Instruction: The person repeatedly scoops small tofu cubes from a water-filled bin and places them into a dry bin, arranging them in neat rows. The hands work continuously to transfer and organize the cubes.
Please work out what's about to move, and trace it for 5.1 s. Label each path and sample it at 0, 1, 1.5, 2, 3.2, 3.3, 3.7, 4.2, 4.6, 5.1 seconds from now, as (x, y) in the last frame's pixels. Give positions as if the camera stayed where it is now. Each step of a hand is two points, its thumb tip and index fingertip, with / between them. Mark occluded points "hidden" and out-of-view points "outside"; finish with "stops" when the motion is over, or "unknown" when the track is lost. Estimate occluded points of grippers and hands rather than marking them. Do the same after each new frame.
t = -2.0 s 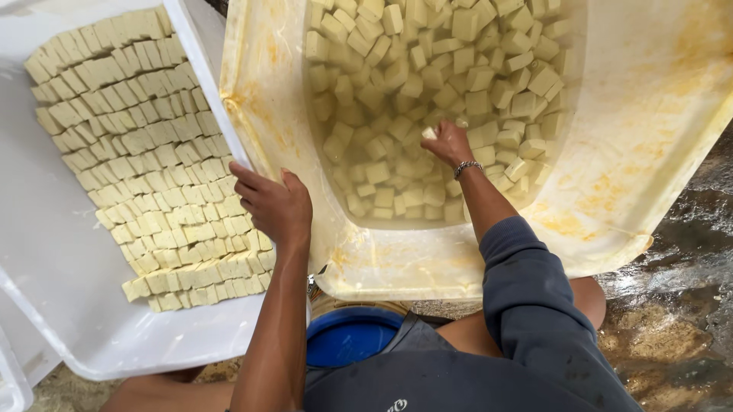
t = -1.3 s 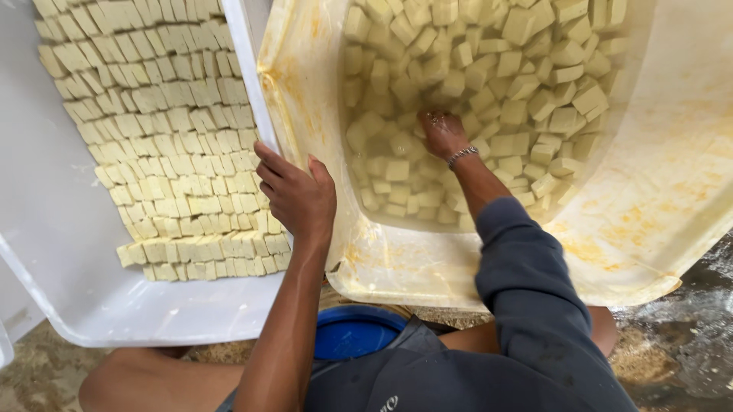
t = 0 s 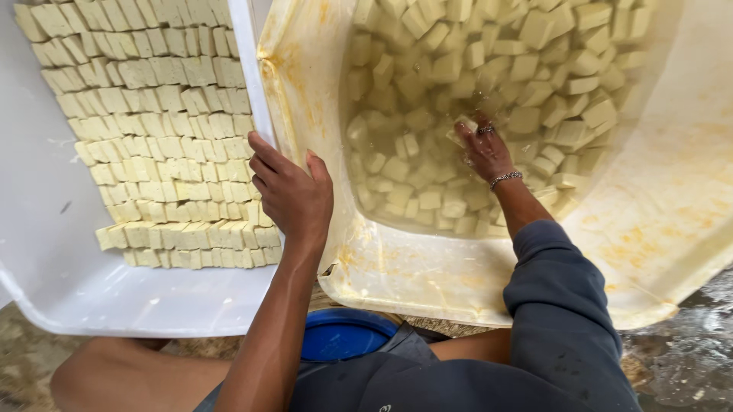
handful of tofu cubes: (465, 129) (454, 43) (467, 49) (456, 83) (173, 351) (158, 320) (157, 290) hidden hidden hidden
left hand: (310, 151)/(245, 128) (315, 156)/(252, 137) (315, 157)/(253, 132) (319, 163)/(256, 144) (135, 359)/(176, 335) (130, 328)/(183, 311) (110, 277)/(120, 258) (147, 249)/(184, 261) (165, 244)/(197, 261) (186, 214)/(167, 193)
right hand: (464, 137)/(457, 118) (437, 69)/(455, 31) (462, 72)/(475, 36) (443, 101)/(473, 69) (152, 403)/(168, 351) (130, 381)/(135, 317) (180, 303)/(147, 266) (200, 265)/(195, 234) (203, 262)/(207, 239) (495, 292)/(479, 283)

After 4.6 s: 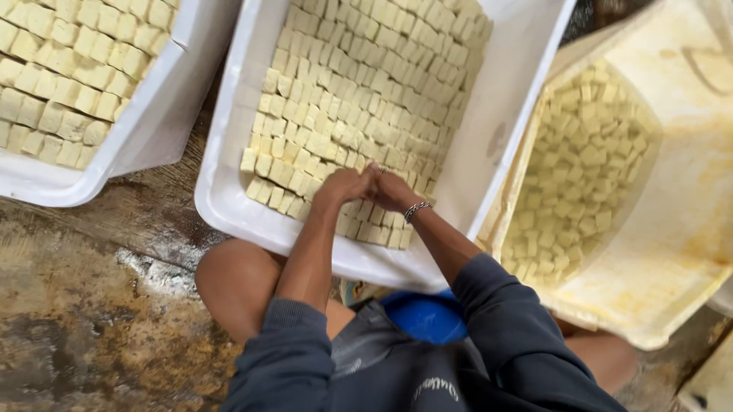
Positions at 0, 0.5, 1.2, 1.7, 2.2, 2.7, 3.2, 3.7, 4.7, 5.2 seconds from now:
handful of tofu cubes: hidden hidden hidden hidden hidden hidden hidden (572, 207) (519, 278) (435, 179)
left hand: (372, 163)/(358, 190) (439, 148)/(417, 130) (539, 150)/(518, 128) (530, 151)/(509, 127) (529, 150)/(509, 126) (532, 148)/(512, 125) (532, 146)/(511, 122) (547, 147)/(523, 119) (476, 256)/(499, 249) (388, 153)/(432, 161)
right hand: (367, 191)/(371, 177) (631, 254)/(624, 248) (530, 227)/(537, 225) (530, 200)/(541, 189) (518, 203)/(538, 189) (516, 204)/(519, 200) (509, 207)/(516, 196) (575, 215)/(570, 192) (511, 301)/(577, 294) (414, 207)/(468, 158)

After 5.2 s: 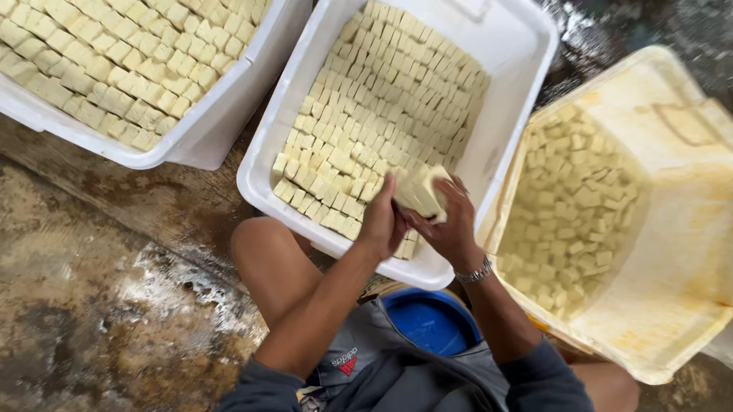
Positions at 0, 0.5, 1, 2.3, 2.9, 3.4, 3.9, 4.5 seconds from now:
handful of tofu cubes: (419, 191) (324, 173) hidden hidden hidden hidden hidden hidden
left hand: (385, 171)/(418, 179) (305, 138)/(298, 143) (346, 150)/(331, 172) (492, 179)/(476, 150) stops
right hand: (403, 212)/(441, 175) (320, 188)/(326, 149) (337, 194)/(338, 192) (511, 258)/(515, 255) (493, 240)/(501, 229) (479, 235)/(484, 223) (496, 190)/(507, 181) (503, 177)/(523, 167)

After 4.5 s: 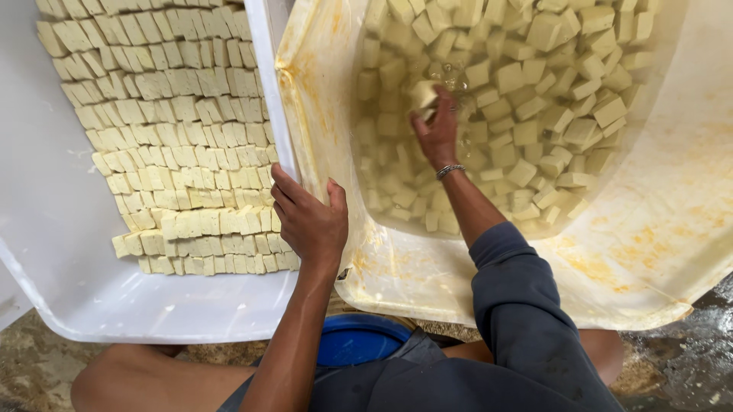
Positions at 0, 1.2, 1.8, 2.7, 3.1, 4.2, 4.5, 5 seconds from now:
handful of tofu cubes: (425, 98) (374, 125) (409, 204) outside outside (57, 304) (117, 291) hidden
left hand: (332, 183)/(272, 166) (329, 181)/(269, 163) (341, 193)/(273, 179) outside outside outside outside outside
right hand: (411, 115)/(431, 86) (378, 135)/(375, 110) (401, 239)/(435, 167) outside outside (79, 315)/(30, 291) (123, 295)/(102, 278) (135, 319)/(129, 300)

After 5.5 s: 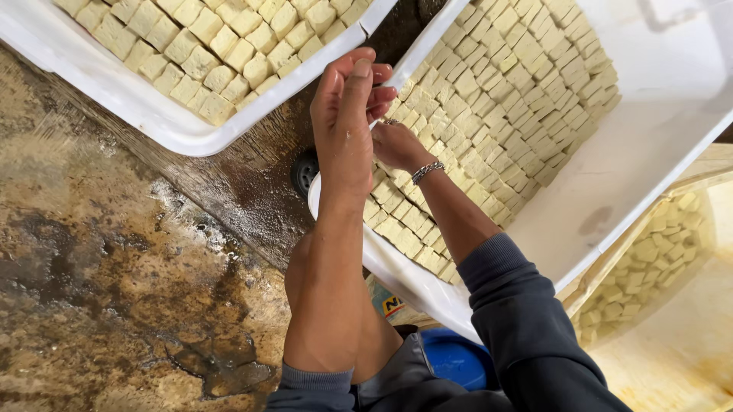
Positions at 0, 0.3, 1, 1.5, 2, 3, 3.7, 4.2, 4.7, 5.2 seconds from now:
left hand: (361, 67)/(373, 56) (379, 81)/(388, 75) (562, 264)/(546, 237) (556, 254)/(535, 230) (556, 248)/(535, 233) (386, 142)/(370, 143) (402, 153)/(385, 154) (438, 182)/(421, 173) (555, 233)/(539, 225) (594, 236)/(587, 215)
right hand: (368, 145)/(375, 149) (365, 157)/(360, 146) (647, 249)/(647, 241) (546, 178)/(552, 175) (663, 228)/(670, 220) (349, 124)/(355, 114) (396, 170)/(394, 162) (450, 220)/(457, 203) (626, 394)/(626, 384) (536, 301)/(541, 306)

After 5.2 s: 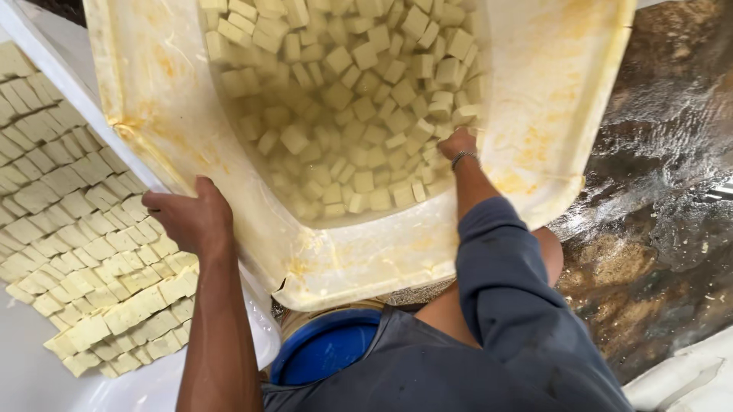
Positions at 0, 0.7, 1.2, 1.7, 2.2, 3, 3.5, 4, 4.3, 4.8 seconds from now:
handful of tofu cubes: hidden hidden (387, 124) (366, 95) (346, 84) (306, 120) (303, 153) (295, 136) (278, 134) (59, 232)
left hand: (203, 180)/(156, 195) (201, 188)/(117, 186) (191, 188)/(105, 186) (188, 186)/(104, 184) (187, 185)/(102, 181) (183, 184)/(101, 182) (179, 187)/(97, 186) (171, 188)/(84, 184) (168, 186)/(82, 181) (137, 210)/(113, 197)
right hand: (437, 143)/(456, 132) (402, 122)/(406, 124) (385, 135)/(392, 115) (362, 116)/(372, 99) (340, 107)/(343, 82) (312, 144)/(302, 117) (306, 158)/(289, 145) (306, 161)/(291, 131) (273, 149)/(287, 107) (64, 265)/(26, 172)

